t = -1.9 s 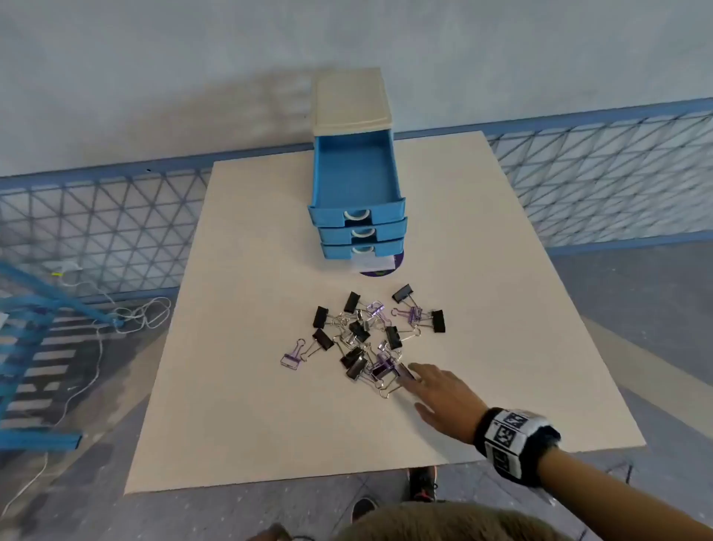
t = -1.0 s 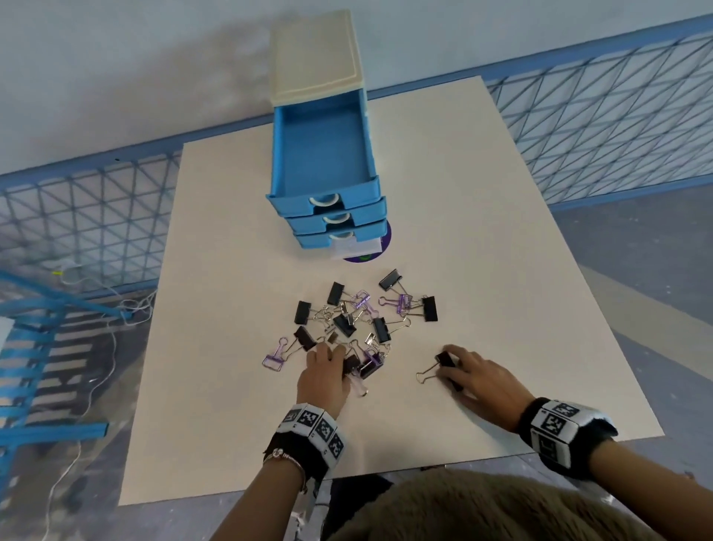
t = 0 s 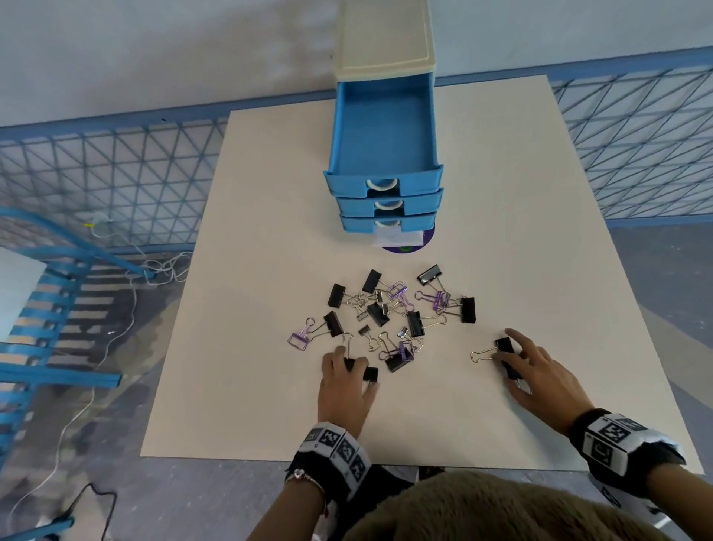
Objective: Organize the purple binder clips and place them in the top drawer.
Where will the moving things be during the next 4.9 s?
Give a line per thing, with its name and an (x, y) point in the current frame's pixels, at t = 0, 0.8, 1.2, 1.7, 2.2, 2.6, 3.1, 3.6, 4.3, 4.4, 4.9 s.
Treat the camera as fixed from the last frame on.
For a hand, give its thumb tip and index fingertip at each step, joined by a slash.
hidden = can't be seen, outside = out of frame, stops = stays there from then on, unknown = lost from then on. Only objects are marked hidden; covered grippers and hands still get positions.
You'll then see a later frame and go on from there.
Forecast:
purple binder clip: (300, 338) (300, 338) (300, 338) (300, 338) (300, 338) (298, 336) (285, 355) (258, 316) stops
purple binder clip: (404, 350) (404, 350) (404, 350) (408, 355) (379, 346) (294, 340) (274, 349) (255, 358) (238, 335) (232, 307) (232, 307)
purple binder clip: (439, 300) (439, 300) (439, 300) (439, 300) (437, 306) (436, 305) (401, 290) (408, 278) (273, 334) (270, 328) (260, 303)
purple binder clip: (398, 293) (398, 293) (398, 293) (398, 293) (398, 293) (398, 293) (395, 285) (401, 272) (270, 309) (268, 308) (266, 285)
black binder clip: (504, 346) (526, 364) (548, 348) stops
black binder clip: (511, 369) (536, 389) (550, 373) (556, 377) stops
black binder clip: (368, 374) (441, 430) (500, 384) hidden hidden hidden hidden hidden (514, 378) stops
black binder clip: (350, 364) (436, 410) (490, 368) hidden hidden hidden hidden hidden (482, 354) stops
left hand: (377, 379)/(365, 362) (436, 437)/(442, 420) (495, 396)/(496, 361) (399, 373)/(407, 345) (376, 353)/(375, 355) (299, 341)/(296, 335) (281, 360)/(281, 344) (259, 360)/(261, 354) (256, 413)/(276, 370) (256, 403)/(272, 356) (262, 367)/(268, 323)
right hand: (512, 394)/(498, 365) (532, 415)/(518, 382) (535, 380)/(532, 354) (442, 387)/(436, 362) (442, 318)/(434, 301) (436, 307)/(436, 297) (392, 294)/(393, 279) (389, 282)/(396, 268) (270, 324)/(268, 310) (275, 325)/(264, 313) (310, 327)/(304, 314)

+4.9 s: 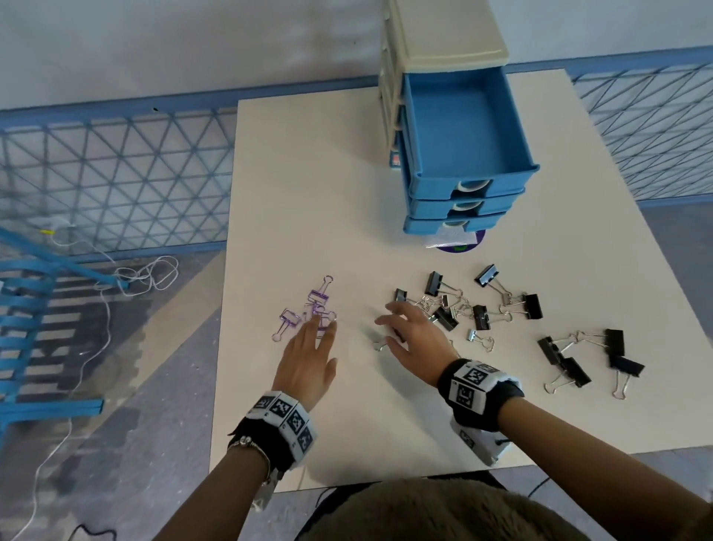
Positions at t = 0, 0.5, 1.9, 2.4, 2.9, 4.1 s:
black binder clip: (400, 296) (404, 296) (593, 377) (630, 365) stops
black binder clip: (400, 331) (402, 332) (521, 393) (508, 394) stops
black binder clip: (444, 318) (444, 318) (444, 318) (448, 320) (426, 318) (519, 381)
black binder clip: (481, 317) (481, 317) (481, 317) (481, 317) (484, 325) (531, 350)
black binder clip: (461, 370) (458, 371) (548, 398) stops
left hand: (329, 384)/(330, 337) (409, 338)/(410, 284) (524, 409)/(528, 376) (453, 323)/(452, 306) (432, 317)/(427, 301) (505, 327)/(510, 302)
right hand: (388, 338)/(378, 324) (454, 401)/(465, 369) (560, 421)/(551, 394) (508, 349)/(502, 328) (489, 330)/(481, 319) (540, 345)/(534, 320)

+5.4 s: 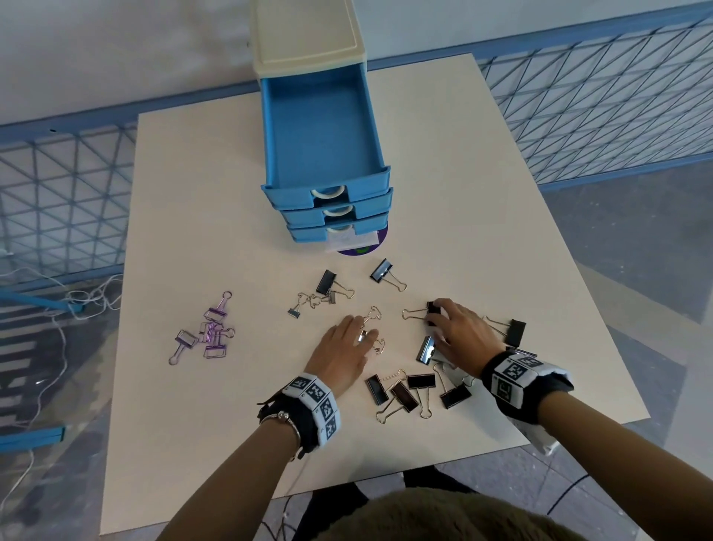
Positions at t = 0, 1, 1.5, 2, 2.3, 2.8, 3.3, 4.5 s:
black binder clip: (514, 332) (514, 332) (514, 332) (516, 331) (517, 330) (502, 323) (492, 316) (493, 310)
black binder clip: (520, 356) (520, 356) (520, 356) (484, 357) (488, 353) (495, 347) (502, 342) (499, 335)
black binder clip: (381, 270) (381, 270) (381, 270) (381, 270) (398, 276) (408, 288) stops
black binder clip: (326, 282) (326, 282) (354, 294) (406, 317) stops
black binder clip: (377, 389) (377, 389) (377, 389) (377, 389) (377, 389) (407, 391) hidden (407, 356)
black binder clip: (403, 397) (403, 397) (403, 397) (403, 397) (403, 397) (405, 396) (424, 375) hidden
black binder clip: (421, 382) (421, 382) (421, 382) (421, 382) (421, 382) (421, 382) (446, 370) (450, 362)
left hand: (363, 352)/(371, 323) (336, 333)/(328, 300) (348, 310)/(349, 276) (405, 318)/(405, 273) (415, 317)/(407, 274) (415, 404)/(394, 343) (447, 377)/(418, 325) (303, 352)/(291, 315)
right hand: (440, 340)/(434, 327) (367, 345)/(360, 311) (383, 359)/(381, 321) (455, 361)/(472, 304) (471, 391)/(503, 315) (451, 395)/(460, 317) (446, 376)/(444, 319) (323, 392)/(332, 352)

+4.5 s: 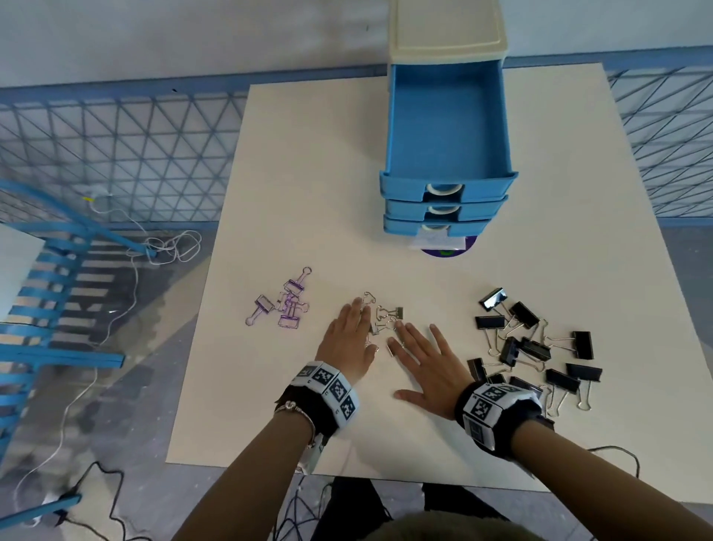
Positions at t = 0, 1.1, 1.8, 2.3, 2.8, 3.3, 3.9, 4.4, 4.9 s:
purple binder clip: (263, 306) (260, 303) (269, 317) (269, 317) (269, 317) (278, 311) (288, 305) (273, 315) (317, 240)
purple binder clip: (295, 286) (295, 286) (295, 286) (295, 286) (295, 286) (299, 292) (295, 293) (272, 290) (313, 230)
small bluish silver binder clip: (368, 298) hidden hidden (366, 321) stops
left hand: (373, 342)/(366, 303) (279, 334)/(268, 300) (284, 342)/(283, 306) (349, 355)/(349, 321) (320, 339)/(307, 308) (297, 319)/(300, 292) (293, 311)/(294, 304) (273, 302)/(270, 298) (314, 252)/(315, 244)
right hand: (388, 386)/(398, 348) (282, 339)/(290, 294) (349, 328)/(350, 298) (576, 365)/(586, 341) (647, 410)/(677, 403) (642, 401)/(659, 405) (634, 404)/(650, 411) unknown

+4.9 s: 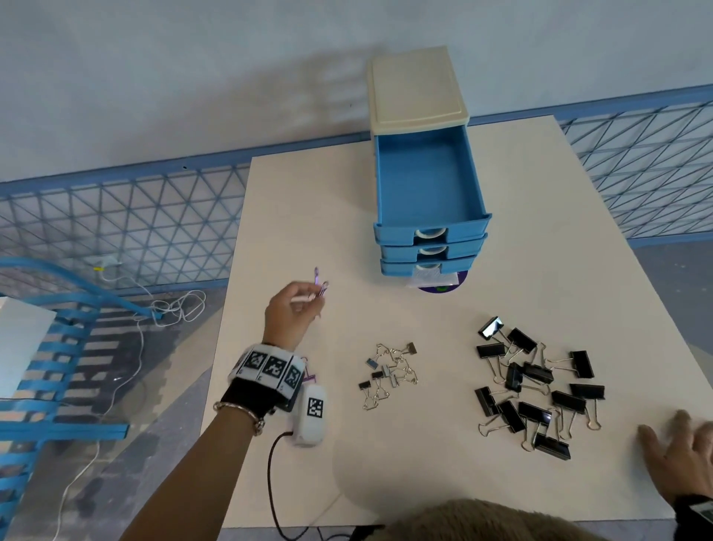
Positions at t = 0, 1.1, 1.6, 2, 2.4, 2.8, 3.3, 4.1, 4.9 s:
blue plastic drawer (top): (428, 184) (428, 184) (428, 184) (428, 184) (428, 184) (428, 184) (428, 184) (426, 186) (426, 149)
purple binder clip: (309, 377) (309, 377) (315, 375) (320, 373) (325, 371) (338, 297) (438, 178) (438, 178) hidden
purple binder clip: (322, 288) (412, 207) (412, 207) (412, 207) (412, 207) (412, 207) (412, 207) (412, 207) hidden
purple binder clip: (299, 361) (299, 361) (306, 365) (312, 368) (318, 372) (327, 300) (364, 255) (425, 179) hidden
purple binder clip: (317, 279) (433, 192) (433, 192) (433, 192) (433, 192) (433, 192) (433, 192) (433, 192) hidden

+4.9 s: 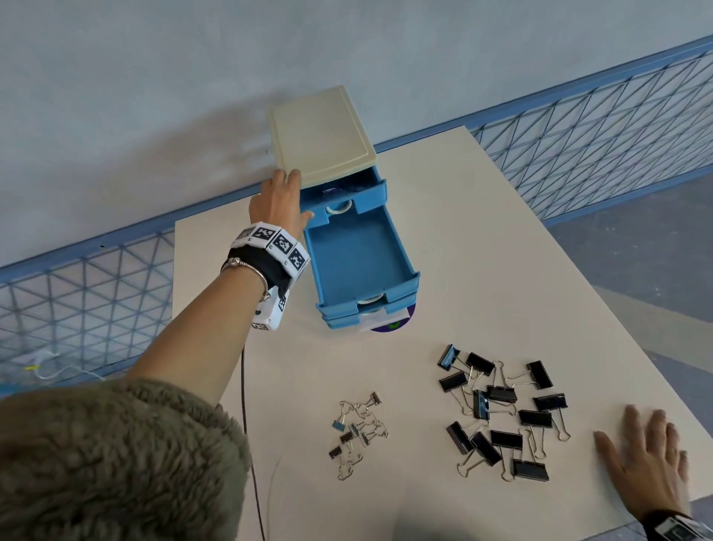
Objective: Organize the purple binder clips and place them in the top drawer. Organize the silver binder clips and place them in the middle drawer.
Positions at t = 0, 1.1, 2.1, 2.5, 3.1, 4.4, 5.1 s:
bunch of small silver binder clips: (344, 452) (344, 452) (356, 441) (358, 438) (348, 455) (332, 354) (360, 249)
bunch of small silver binder clips: (369, 417) (369, 417) (369, 417) (369, 417) (370, 422) (373, 407) (384, 404)
small bluish silver binder clip: (340, 422) (340, 422) (340, 422) (340, 422) (340, 422) (340, 422) (343, 407)
left hand: (310, 215)/(294, 181) (311, 231)/(302, 202) (364, 458)/(350, 430) (362, 460)/(357, 433) (346, 479)/(343, 439) (328, 368)/(328, 360) (333, 404)/(334, 379)
right hand: (597, 434)/(628, 411) (589, 463)/(612, 427) (584, 454)/(599, 422) (575, 432)/(581, 398) (364, 456)/(357, 425) (410, 493)/(396, 460) (380, 404)/(380, 392)

